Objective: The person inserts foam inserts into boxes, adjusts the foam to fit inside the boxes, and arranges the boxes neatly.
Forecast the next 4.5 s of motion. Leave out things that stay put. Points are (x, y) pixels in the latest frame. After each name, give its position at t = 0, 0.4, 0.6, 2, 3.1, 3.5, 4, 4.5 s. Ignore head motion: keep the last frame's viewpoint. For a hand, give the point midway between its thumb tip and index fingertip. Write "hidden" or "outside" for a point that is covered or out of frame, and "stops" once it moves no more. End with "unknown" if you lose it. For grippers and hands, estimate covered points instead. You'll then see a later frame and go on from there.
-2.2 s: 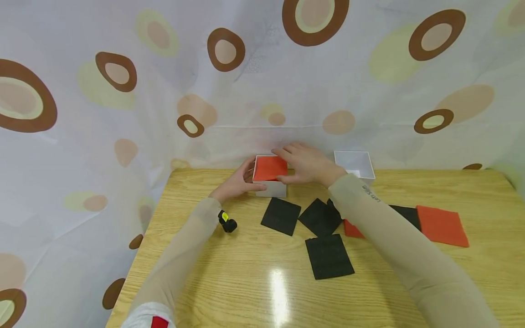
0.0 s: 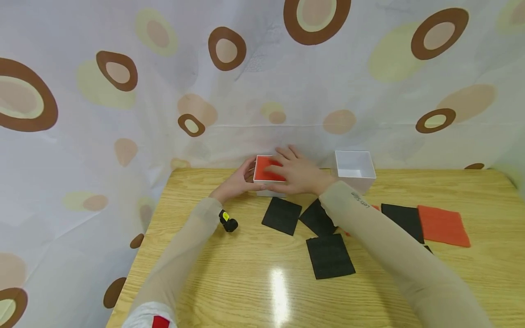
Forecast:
right hand: (273, 178) (269, 181) (266, 183) (283, 170) (279, 175) (266, 177) (267, 177) (289, 179)

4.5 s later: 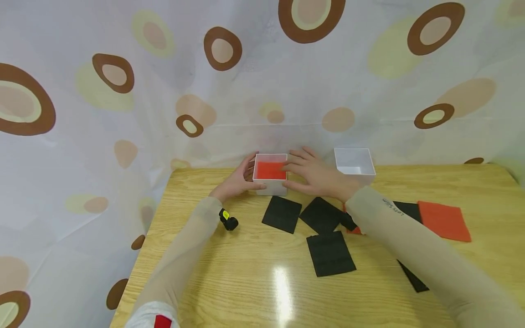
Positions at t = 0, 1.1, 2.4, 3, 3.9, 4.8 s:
red foam square: (356, 229) (356, 229) (365, 219) (365, 214) (366, 202) (305, 206)
right hand: (288, 178) (374, 215) (376, 219) (377, 216) (383, 205) (336, 190)

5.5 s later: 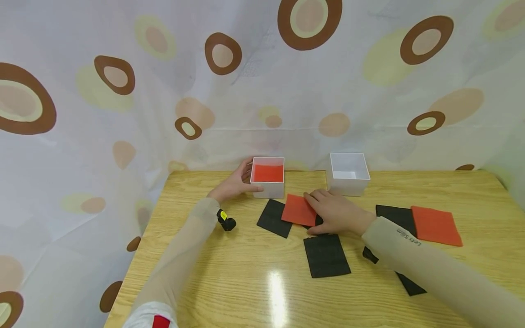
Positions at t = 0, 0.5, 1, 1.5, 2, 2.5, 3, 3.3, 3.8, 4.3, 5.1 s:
red foam square: (299, 210) (299, 211) (300, 210) (290, 180) (271, 167) (268, 169) stops
right hand: (310, 211) (307, 211) (308, 207) (301, 181) (281, 168) (275, 169) (275, 173) (284, 170) (284, 178) (282, 182) (283, 185)

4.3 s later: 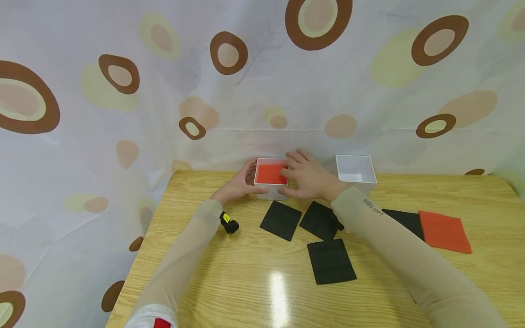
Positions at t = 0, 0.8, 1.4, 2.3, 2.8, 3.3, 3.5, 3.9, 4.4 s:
red foam square: (272, 173) (271, 174) (266, 174) (263, 173) (261, 173) (264, 174) (270, 174) stops
right hand: (287, 183) (288, 187) (275, 189) (263, 186) (262, 183) (268, 184) (280, 178) (285, 179) (287, 180)

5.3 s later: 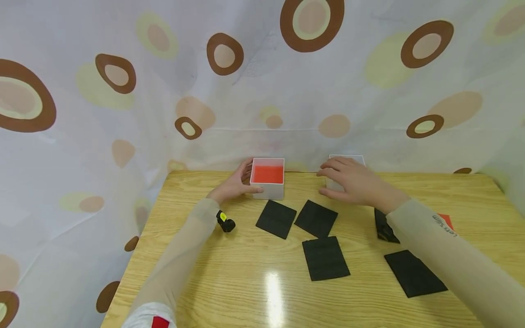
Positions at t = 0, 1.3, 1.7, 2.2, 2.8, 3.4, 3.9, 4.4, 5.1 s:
red foam square: (446, 220) (446, 220) (436, 229) (435, 228) (437, 228) (440, 226) (441, 224) (443, 223) (447, 219)
right hand: (323, 183) (424, 213) (438, 224) (436, 228) (443, 230) (446, 231) (447, 227) (448, 226) (452, 221)

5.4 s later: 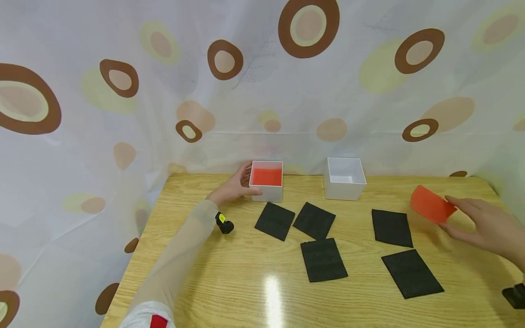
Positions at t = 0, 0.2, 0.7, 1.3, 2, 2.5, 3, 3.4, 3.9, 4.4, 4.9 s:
red foam square: (432, 205) (420, 197) (383, 184) (343, 172) (297, 166) (271, 165) (267, 171) (267, 173) stops
right hand: (440, 213) (430, 206) (395, 192) (355, 178) (311, 170) (285, 168) (279, 172) (278, 173) (279, 173) (282, 177) (283, 187)

